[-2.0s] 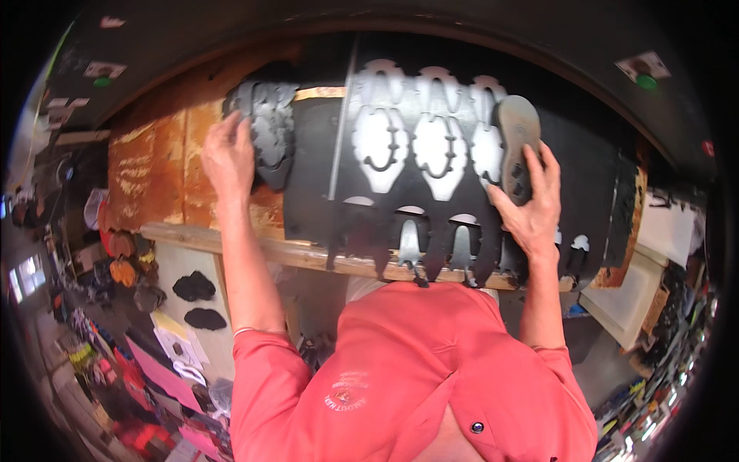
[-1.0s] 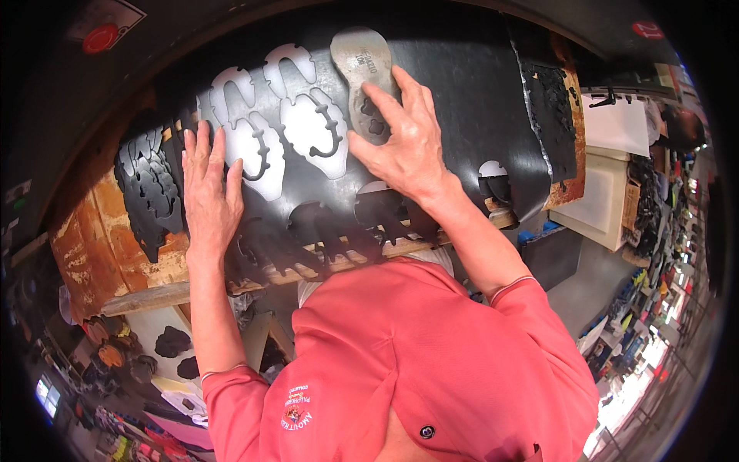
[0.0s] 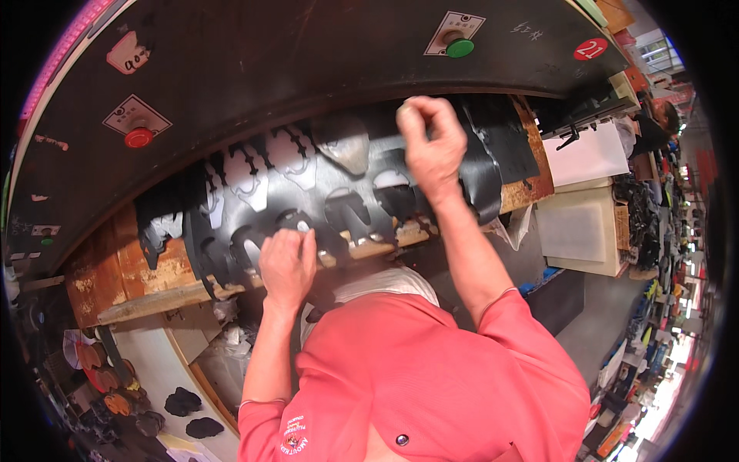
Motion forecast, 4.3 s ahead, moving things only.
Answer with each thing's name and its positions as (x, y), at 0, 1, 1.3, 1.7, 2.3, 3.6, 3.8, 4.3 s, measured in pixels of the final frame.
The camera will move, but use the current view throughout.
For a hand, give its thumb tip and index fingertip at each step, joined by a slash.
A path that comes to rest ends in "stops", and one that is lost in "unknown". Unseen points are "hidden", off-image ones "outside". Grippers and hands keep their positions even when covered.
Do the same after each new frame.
sole-shaped metal cutting die: (343, 139) (343, 139) (343, 139) (336, 129) (370, 116) (393, 115) (379, 118) (440, 108)
large black rubber sheet with cutouts: (341, 179) (341, 179) (341, 179) (341, 179) (341, 179) (341, 179) (341, 179) (361, 171)
sliding wooden press table: (300, 202) (307, 208) (303, 208) (286, 214) stops
left hand: (310, 234)/(301, 244) (305, 222)/(295, 235) (310, 232)/(301, 241) (307, 162)/(307, 138) (391, 163)/(365, 152) (167, 219)/(176, 221) (154, 230)/(155, 236) (266, 172)/(253, 145)
right hand: (400, 114)/(408, 106) (411, 181)/(418, 185) (411, 184)/(417, 187) (326, 161)/(336, 116) (371, 126)/(370, 104) (387, 118)/(384, 99) (372, 127)/(377, 102) (476, 105)/(443, 85)

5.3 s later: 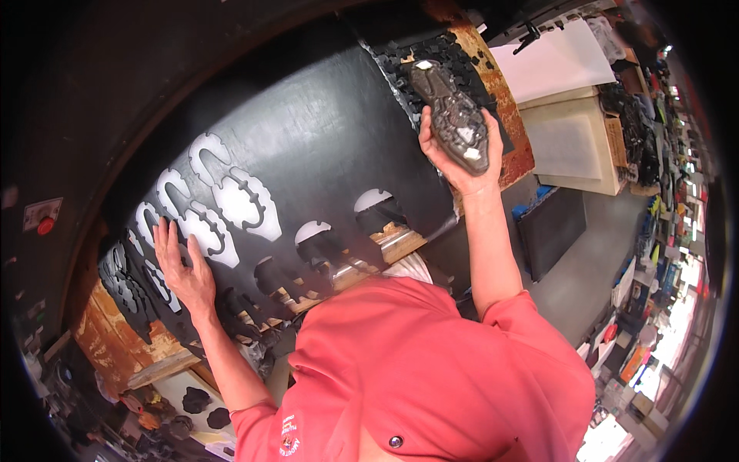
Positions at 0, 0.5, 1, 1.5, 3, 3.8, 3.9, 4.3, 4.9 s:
sole-shaped metal cutting die: (450, 115) (365, 118) (370, 122) (296, 138) (259, 160) (259, 160) (259, 160) (269, 143) (283, 142)
large black rubber sheet with cutouts: (300, 191) (300, 191) (300, 191) (300, 191) (292, 195) (276, 198) (287, 194) stops
left hand: (188, 239)/(173, 222) (188, 239)/(172, 221) (190, 239)/(174, 221) (188, 235)/(171, 218) (166, 240)/(159, 218) (164, 235)/(156, 217) (167, 234)/(157, 217) (175, 230)/(161, 214) (198, 266)/(186, 252)
right hand: (496, 105)/(447, 91) (367, 149)/(386, 102) (387, 147)/(407, 96) (317, 182)/(318, 128) (409, 168)/(419, 145) (356, 178)/(377, 120) (299, 205)/(306, 132) (295, 190)/(285, 136) (296, 158)/(307, 145)

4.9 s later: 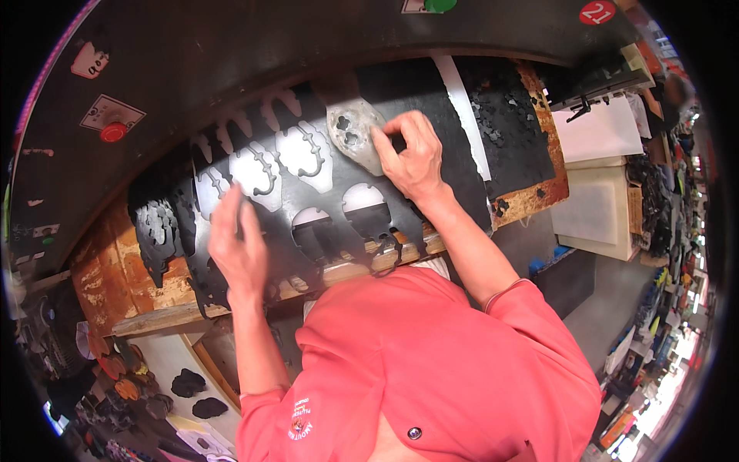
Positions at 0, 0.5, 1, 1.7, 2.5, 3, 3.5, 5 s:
sole-shaped metal cutting die: (352, 122) (352, 122) hidden hidden (354, 114) (389, 107) (398, 107) (406, 98)
sliding wooden press table: (294, 196) (303, 207) (315, 226) (315, 235) (288, 186) stops
left hand: (247, 210)/(241, 192) (327, 251)/(326, 253) (325, 245)/(321, 255) (329, 244)/(321, 256) (339, 178)/(332, 152) (401, 151)/(376, 131) (344, 140)/(347, 142) (222, 200)/(202, 185)
right hand: (374, 137)/(386, 129) (395, 164)/(397, 150) (449, 140)/(450, 137) (419, 196)/(429, 204) (347, 153)/(357, 106) (394, 126)/(391, 96) (407, 118)/(399, 93) (400, 135)/(410, 95)

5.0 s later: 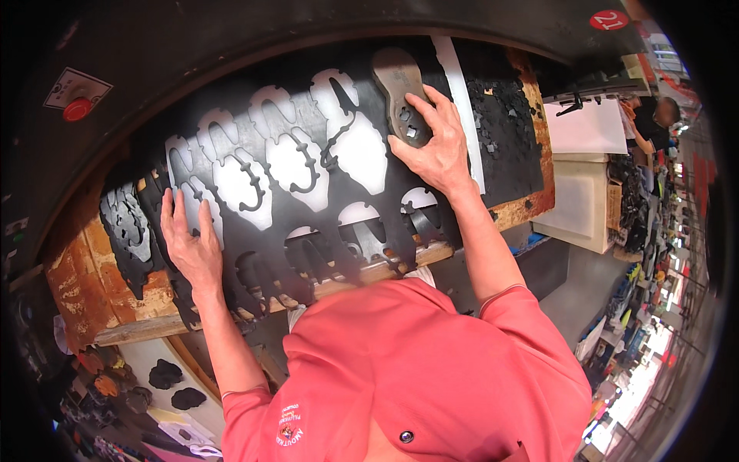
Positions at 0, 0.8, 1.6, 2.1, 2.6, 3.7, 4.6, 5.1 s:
sole-shaped metal cutting die: (404, 99) (409, 121) hidden hidden (413, 126) (443, 105) stops
sliding wooden press table: (283, 196) (298, 208) (303, 227) (303, 221) (289, 202) (276, 182) stops
black rubber sole cutout: hidden hidden hidden hidden hidden hidden (323, 113) (155, 195)
left hand: (201, 206)/(179, 190) (313, 255)/(307, 269) (307, 245)/(297, 262) (310, 248)/(297, 267) (318, 264)/(303, 273) (461, 164)/(431, 142) (323, 167)/(327, 163) (145, 226)/(144, 221)
right hand: (395, 140)/(409, 98) (394, 141)/(423, 103) (425, 187)/(432, 191) (430, 194)/(435, 199) (417, 148)/(439, 118) (452, 118)/(442, 92) (453, 115)/(442, 91) (459, 116)/(450, 91)

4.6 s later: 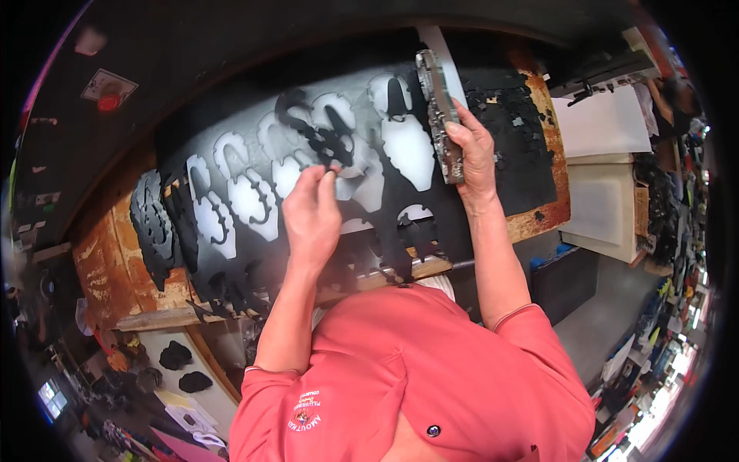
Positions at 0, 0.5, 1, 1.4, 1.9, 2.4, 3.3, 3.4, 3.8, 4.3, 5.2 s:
sole-shaped metal cutting die: (440, 115) (446, 114) (448, 116) (445, 116) (402, 112) (473, 177) (395, 140) (396, 141) (403, 148) (263, 154) (219, 179)
large black rubber sheet with cutouts: (323, 179) (323, 179) (323, 179) (323, 179) (332, 167) (351, 175) (343, 176) (341, 176) (349, 177) stops
black rubber sole cutout: (318, 129) (177, 201) (148, 210) (145, 204) (149, 225) hidden hidden hidden hidden hidden hidden
left hand: (322, 179)/(328, 175) (168, 228)/(168, 223) (154, 226)/(143, 219) (157, 209)/(146, 202) (214, 160)/(185, 144) (287, 203)/(245, 176) (228, 201)/(204, 179) (230, 205)/(204, 183) (239, 222)/(209, 198) (231, 216)/(210, 193) (217, 224)/(196, 196)
right hand: (449, 124)/(442, 100) (458, 124)/(452, 98) (458, 128)/(454, 100) (452, 129)/(451, 101) (403, 148)/(412, 109) (471, 213)/(484, 175) (404, 184)/(403, 140) (406, 186)/(405, 141) (418, 198)/(410, 146) (277, 204)/(275, 153) (250, 242)/(224, 183)

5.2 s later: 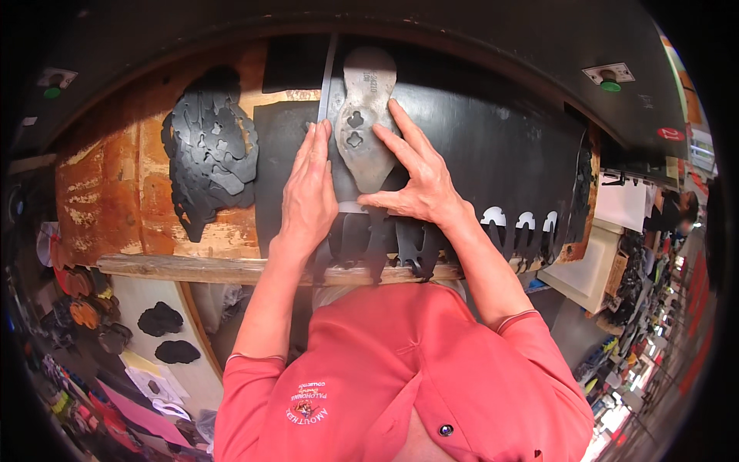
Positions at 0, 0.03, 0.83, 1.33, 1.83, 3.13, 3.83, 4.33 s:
sole-shaped metal cutting die: (367, 118) (366, 118) (352, 129) hidden hidden (387, 121) (416, 120) (410, 124)
sliding wooden press table: (341, 162) (341, 162) (350, 164) (355, 181) (357, 186) (344, 164) stops
black rubber sole cutout: hidden hidden hidden hidden hidden hidden (362, 117) (218, 116)
left hand: (324, 166)/(319, 123) (324, 166)/(319, 122) (354, 237)/(353, 239) (352, 215)/(341, 226) (347, 210)/(336, 220) (330, 190)/(331, 170) (347, 149)/(345, 145) (196, 139)/(206, 129)
right hand: (363, 201)/(375, 125) (361, 200)/(375, 124) (438, 164)/(442, 157) (574, 173)/(567, 171) (497, 197)/(497, 200) (371, 166)/(392, 111) (424, 152)/(415, 110) (421, 155)/(413, 111)

